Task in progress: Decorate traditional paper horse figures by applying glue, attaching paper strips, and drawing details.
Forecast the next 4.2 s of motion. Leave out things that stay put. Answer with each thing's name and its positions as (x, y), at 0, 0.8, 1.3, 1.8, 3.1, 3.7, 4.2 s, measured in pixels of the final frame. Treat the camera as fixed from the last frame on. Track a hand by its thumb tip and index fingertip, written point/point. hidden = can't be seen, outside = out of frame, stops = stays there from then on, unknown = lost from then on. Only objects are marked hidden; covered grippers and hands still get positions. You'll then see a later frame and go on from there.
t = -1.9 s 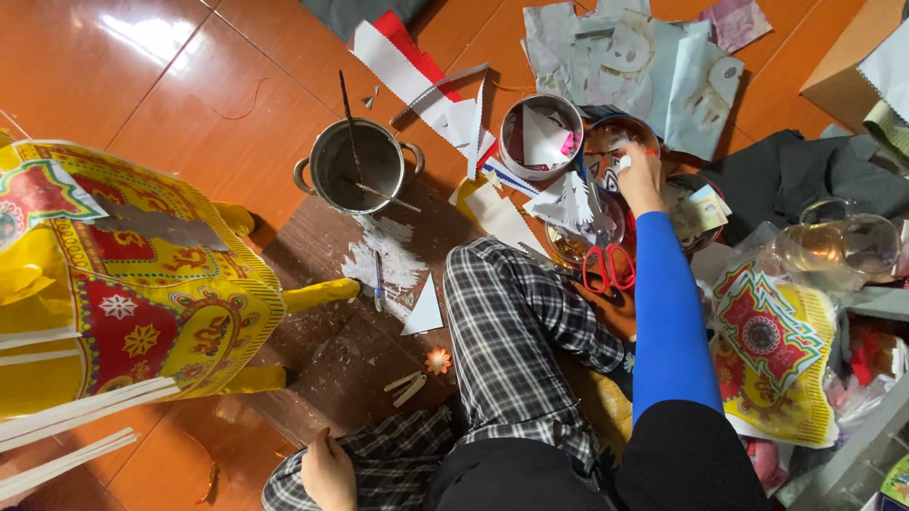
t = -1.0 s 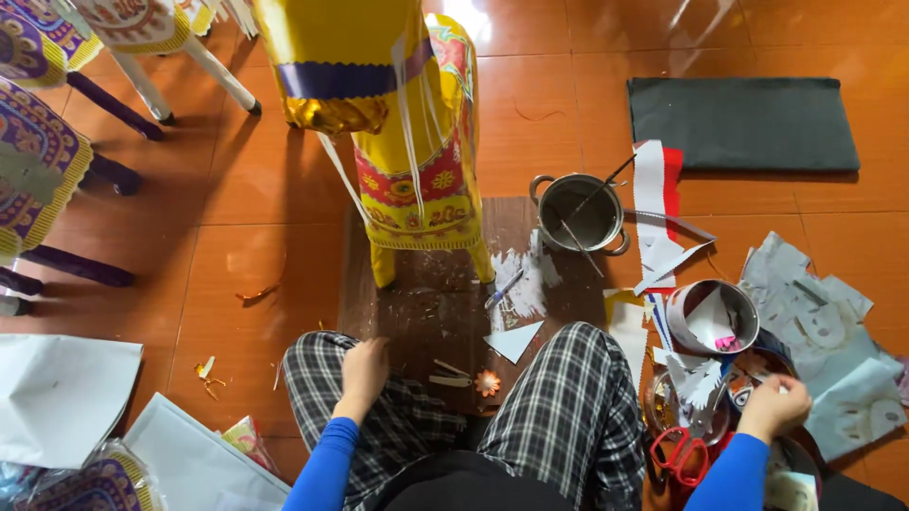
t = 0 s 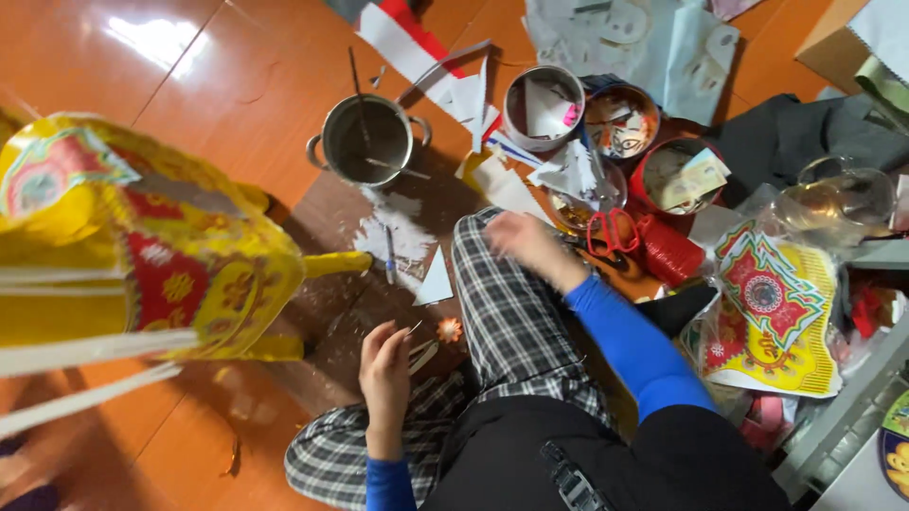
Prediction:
paper eye cutout: (413, 328) (398, 351) (284, 394) outside outside outside hidden
paper eye cutout: hidden (622, 126) (577, 131) (429, 164) outside outside outside
left hand: (407, 342)/(405, 333) (395, 360)/(391, 353) (294, 395)/(290, 391) outside outside outside outside
right hand: (499, 235)/(492, 225) (611, 150)/(625, 151) (577, 135)/(577, 126) (440, 148)/(436, 147) outside outside outside

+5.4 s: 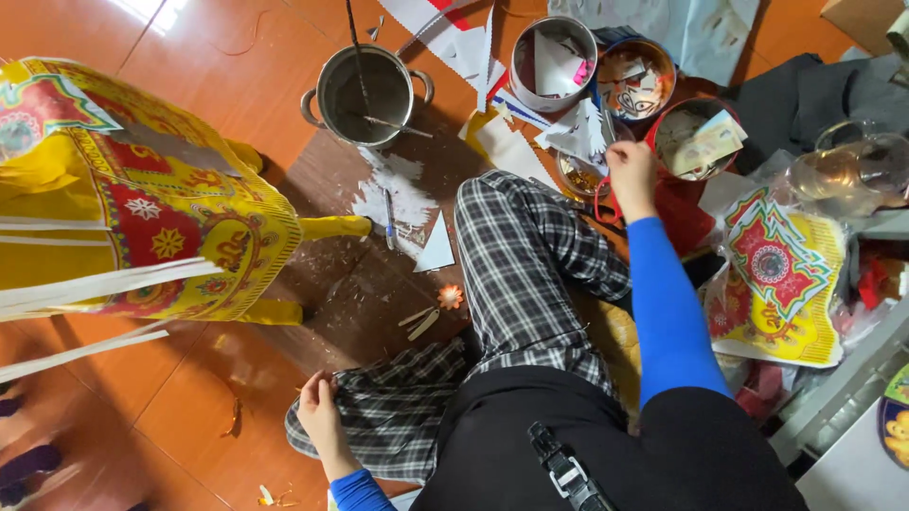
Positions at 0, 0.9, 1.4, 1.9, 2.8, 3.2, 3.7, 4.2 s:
white serrated paper cutout: (585, 138) (459, 185) (253, 353) outside outside outside outside outside
left hand: (321, 381)/(322, 371) (406, 300)/(391, 267) (265, 358)/(262, 361) outside outside outside outside outside
right hand: (609, 152)/(611, 149) (467, 182)/(471, 185) (272, 359)/(240, 342) outside outside outside outside outside

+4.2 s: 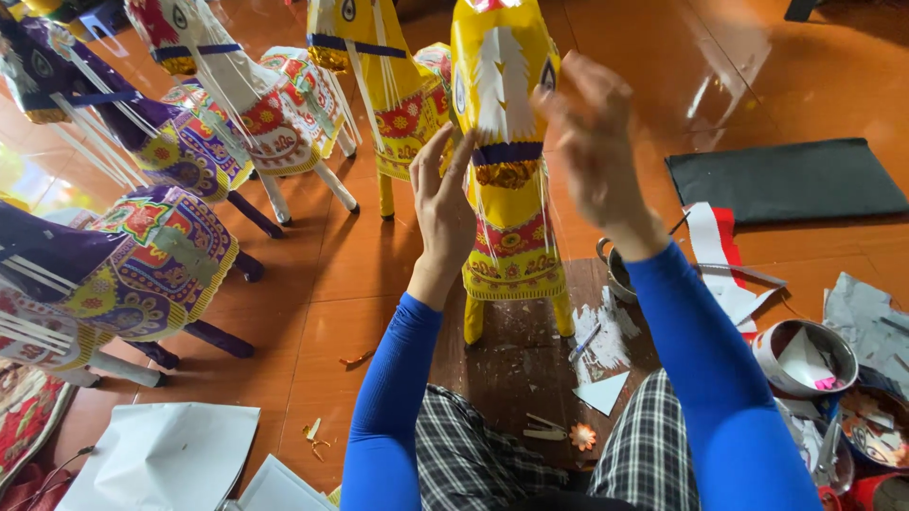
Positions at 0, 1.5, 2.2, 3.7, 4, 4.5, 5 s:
thin glue stick: (663, 295) (663, 295) (663, 295) (652, 273) (638, 254) (606, 275) (643, 280)
small round paper sticker: hidden hidden (756, 458) hidden hidden hidden (506, 343)
left hand: (465, 168)/(478, 135) (513, 393)/(515, 383) (599, 426)/(605, 406) (444, 386)/(443, 381) (451, 390)/(451, 381) (456, 389)/(456, 379) (505, 344)/(501, 337)
right hand: (555, 147)/(524, 120) outside (761, 459)/(761, 454) (674, 310)/(667, 304) (615, 270)/(617, 270) (618, 285)/(612, 283) (587, 290)/(581, 278)

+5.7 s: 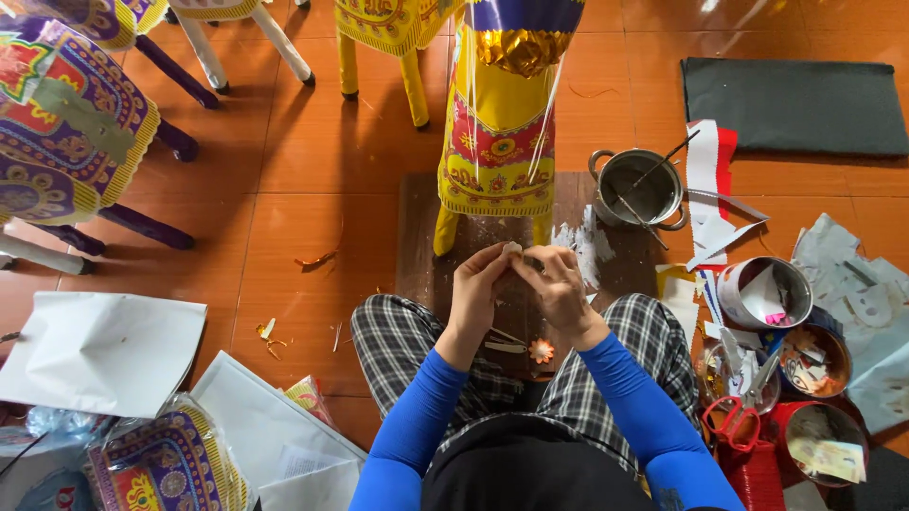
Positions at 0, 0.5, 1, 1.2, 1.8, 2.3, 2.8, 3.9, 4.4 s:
yellow paper horse: (504, 106) (504, 106) (504, 106) (504, 106) (504, 106) (504, 106) (496, 122) (490, 138) (487, 169)
blue and white pen: (560, 264) (560, 264) (560, 264) (560, 264) (560, 264) (560, 264) (551, 254) outside outside
small round paper sticker: (510, 248) (507, 242) (435, 163) (418, 40) (469, 3) hidden hidden hidden hidden
small round paper sticker: (516, 248) (511, 243) (543, 178) (591, 33) (586, 11) (588, 20) hidden hidden hidden
left hand: (506, 253)/(508, 243) (506, 249)/(506, 239) (433, 171)/(427, 155) (416, 60)/(405, 31) (465, 36)/outside (488, 69)/outside (434, 36)/outside (487, 149)/(428, 51) (491, 285)/(427, 159)
right hand: (523, 264)/(508, 254) (513, 256)/(506, 245) (548, 186)/(541, 182) (597, 37)/(606, 26) (587, 11)/outside (583, 21)/outside (555, 250)/(555, 254) outside unknown

